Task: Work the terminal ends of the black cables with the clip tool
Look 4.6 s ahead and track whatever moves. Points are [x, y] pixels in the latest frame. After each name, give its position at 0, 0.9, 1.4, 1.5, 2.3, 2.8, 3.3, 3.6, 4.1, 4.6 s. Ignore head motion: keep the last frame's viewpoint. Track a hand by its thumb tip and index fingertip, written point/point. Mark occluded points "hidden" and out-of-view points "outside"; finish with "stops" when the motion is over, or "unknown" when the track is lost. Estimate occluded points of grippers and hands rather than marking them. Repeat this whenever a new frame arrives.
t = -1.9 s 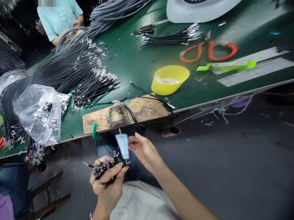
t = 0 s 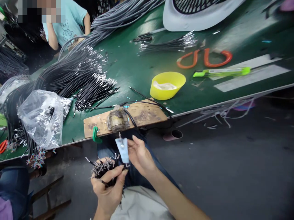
bundle of short black cables: [107, 172] [117, 187] [117, 188] [116, 188] [114, 178] [112, 175] [107, 170] [109, 174] [116, 181] [115, 179]
left hand: [123, 172]/[125, 169] [122, 176]/[124, 178] [123, 173]/[126, 183] [123, 172]/[127, 183] [126, 174]/[125, 174] [125, 173]/[123, 173] [124, 167]/[122, 165] [125, 170]/[124, 169] [123, 173]/[129, 177] [124, 174]/[126, 174]

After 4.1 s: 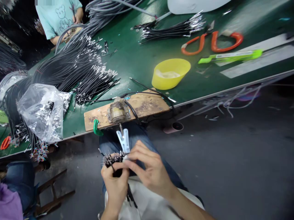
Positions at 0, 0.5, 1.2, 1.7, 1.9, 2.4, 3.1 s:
bundle of short black cables: [117, 170] [116, 169] [120, 176] [120, 175] [116, 168] [107, 165] [109, 161]
left hand: [125, 163]/[130, 166] [125, 164]/[127, 164] [128, 164]/[131, 170] [127, 163]/[129, 167] [128, 165]/[128, 166] [119, 161]/[119, 162] [124, 159]/[124, 159]
right hand: [126, 158]/[126, 167] [127, 154]/[130, 165] [127, 154]/[130, 161] [128, 154]/[129, 159] [128, 158]/[125, 158] [119, 126]/[123, 140] [130, 125]/[118, 139]

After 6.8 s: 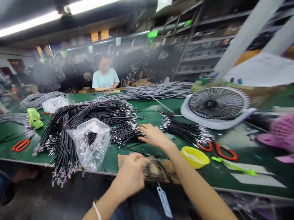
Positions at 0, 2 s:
right hand: [140, 135]/[136, 130] [153, 119]/[150, 118]

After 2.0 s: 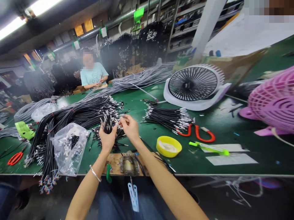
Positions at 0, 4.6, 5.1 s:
bundle of short black cables: [107, 124] hidden [15, 184]
right hand: [120, 117]/[119, 117] [49, 170]/[51, 174] [28, 177]/[36, 172]

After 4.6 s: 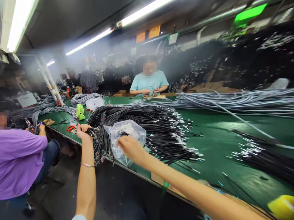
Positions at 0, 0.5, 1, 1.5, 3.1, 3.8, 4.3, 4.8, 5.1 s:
bundle of short black cables: hidden [96, 139] [101, 140] [81, 132] hidden [117, 154] [105, 167] [141, 216] outside
right hand: [115, 143]/[117, 147] [106, 139]/[110, 138] [116, 144]/[117, 146] [117, 134]/[118, 138] [114, 146]/[113, 149] [136, 168]/[131, 160] [148, 174]/[144, 171] [148, 198]/[141, 178] outside

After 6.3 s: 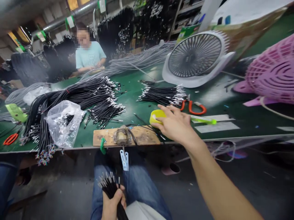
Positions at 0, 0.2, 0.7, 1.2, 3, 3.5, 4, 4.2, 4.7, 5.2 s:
bundle of short black cables: [113, 193] [110, 193] [113, 194] [116, 195] [109, 182] [112, 178] [117, 189] [117, 192] [116, 193] [118, 194]
left hand: [120, 187]/[121, 188] [115, 182]/[118, 183] [121, 184]/[122, 187] [124, 186]/[124, 189] [123, 180]/[120, 181] [126, 176]/[124, 177] [127, 183]/[126, 184] [123, 182]/[127, 192] [126, 182]/[124, 183] [127, 183]/[127, 191]
right hand: [149, 119]/[154, 122] [150, 119]/[154, 124] [128, 179]/[127, 182] [123, 176]/[125, 184] [123, 150]/[126, 160] [133, 148]/[125, 159] [130, 174]/[129, 181] [129, 167]/[130, 175] [128, 171]/[131, 182] [128, 174]/[128, 179]

